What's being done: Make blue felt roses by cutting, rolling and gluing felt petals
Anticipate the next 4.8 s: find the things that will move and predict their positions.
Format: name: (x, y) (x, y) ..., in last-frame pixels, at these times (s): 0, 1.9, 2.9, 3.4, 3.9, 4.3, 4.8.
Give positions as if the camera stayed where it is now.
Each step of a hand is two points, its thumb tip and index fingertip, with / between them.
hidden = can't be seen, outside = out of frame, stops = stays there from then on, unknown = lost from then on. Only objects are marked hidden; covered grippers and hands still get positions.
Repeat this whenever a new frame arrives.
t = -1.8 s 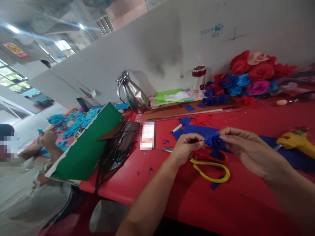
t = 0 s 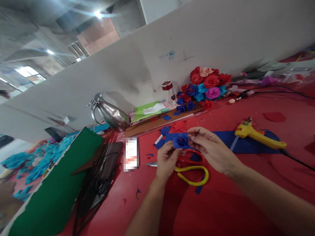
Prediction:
left hand: (182, 148)/(183, 151) (177, 148)/(183, 147) (175, 147)/(181, 146) (174, 146)/(179, 146) (175, 146)/(177, 146) (177, 147)/(179, 148) (175, 149)/(179, 147)

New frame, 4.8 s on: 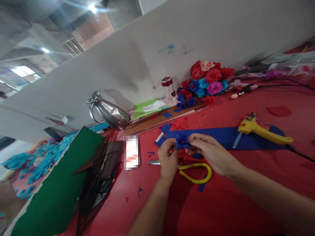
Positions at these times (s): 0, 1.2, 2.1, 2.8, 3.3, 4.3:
blue felt rose: (182, 142) (182, 140) (179, 140) (178, 139) (173, 139) (182, 137)
left hand: (176, 147)/(181, 144) (176, 150)/(182, 145) (176, 151)/(180, 146) (173, 145)/(176, 148) (174, 143)/(176, 146) (182, 144)/(185, 148)
right hand: (186, 141)/(189, 147) (179, 150)/(184, 152) (181, 148)/(186, 156) (190, 134)/(193, 140) (191, 133)/(193, 139) (185, 150)/(182, 145)

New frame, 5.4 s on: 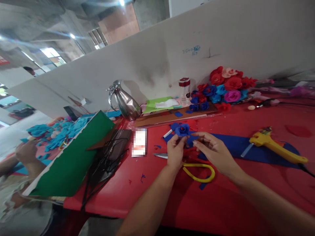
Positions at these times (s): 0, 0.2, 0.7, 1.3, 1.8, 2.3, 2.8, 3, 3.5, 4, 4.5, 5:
blue felt rose: (183, 131) (184, 132) (191, 137) (191, 136) (192, 137) (193, 137) (193, 136) (193, 136) (193, 136) (186, 133) (193, 138) (191, 135)
left hand: (188, 136)/(188, 138) (187, 138)/(186, 140) (184, 141)/(188, 143) (183, 140)/(186, 144) (184, 140)/(187, 145) (184, 141)/(190, 144) (184, 142)/(189, 145) (184, 141)/(188, 145) (184, 141)/(186, 146) (185, 140)/(186, 142) (184, 143)/(189, 145) (185, 143)/(188, 144)
right hand: (193, 142)/(190, 138) (198, 136)/(195, 140) (196, 139)/(198, 143) (197, 139)/(198, 145) (196, 141)/(199, 145) (196, 139)/(197, 144) (196, 139)/(200, 144) (197, 139)/(200, 144) (198, 137)/(200, 144) (202, 135)/(204, 142) (198, 138)/(200, 145) (201, 135)/(203, 143)

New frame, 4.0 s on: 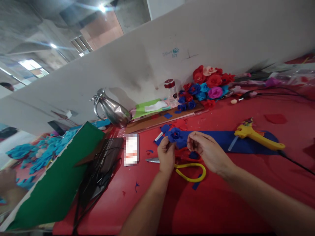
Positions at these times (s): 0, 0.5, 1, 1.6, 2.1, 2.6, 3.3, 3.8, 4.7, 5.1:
blue felt rose: (175, 136) (181, 140) (178, 138) (177, 137) (179, 138) (179, 137) (178, 137) (165, 131) (140, 130) (139, 130)
small blue felt petal piece: (165, 128) (165, 128) (165, 128) (165, 128) (165, 128) (165, 128) (165, 128) (165, 128) (165, 128) (161, 136)
left hand: (175, 143)/(176, 144) (174, 146)/(179, 148) (175, 146)/(178, 146) (177, 141)/(178, 141) (179, 143)/(180, 144) (178, 142)/(180, 144) (178, 142)/(180, 143) (172, 137)/(171, 139) (145, 134)/(146, 141) (143, 134)/(145, 140)
right hand: (187, 136)/(191, 144) (184, 140)/(188, 146) (187, 137)/(190, 144) (191, 142)/(190, 134) (188, 142)/(189, 135) (187, 141)/(188, 136) (188, 139)/(189, 137) (188, 139)/(188, 138) (179, 134)/(178, 130) (159, 139)/(159, 139)

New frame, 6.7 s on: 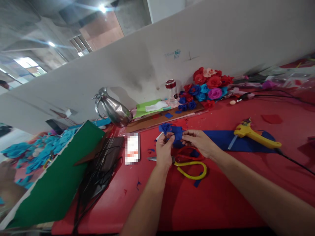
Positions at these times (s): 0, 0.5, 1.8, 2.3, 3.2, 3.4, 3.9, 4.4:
small blue felt petal piece: (177, 136) (179, 133) (188, 126) (180, 133) (180, 135) stops
right hand: (180, 138)/(181, 138) (180, 138)/(182, 137) (191, 129)/(193, 130) (185, 136)/(185, 137) (182, 139)/(181, 139) (182, 139)/(181, 138) (181, 139)/(180, 137) (180, 141)/(179, 138)

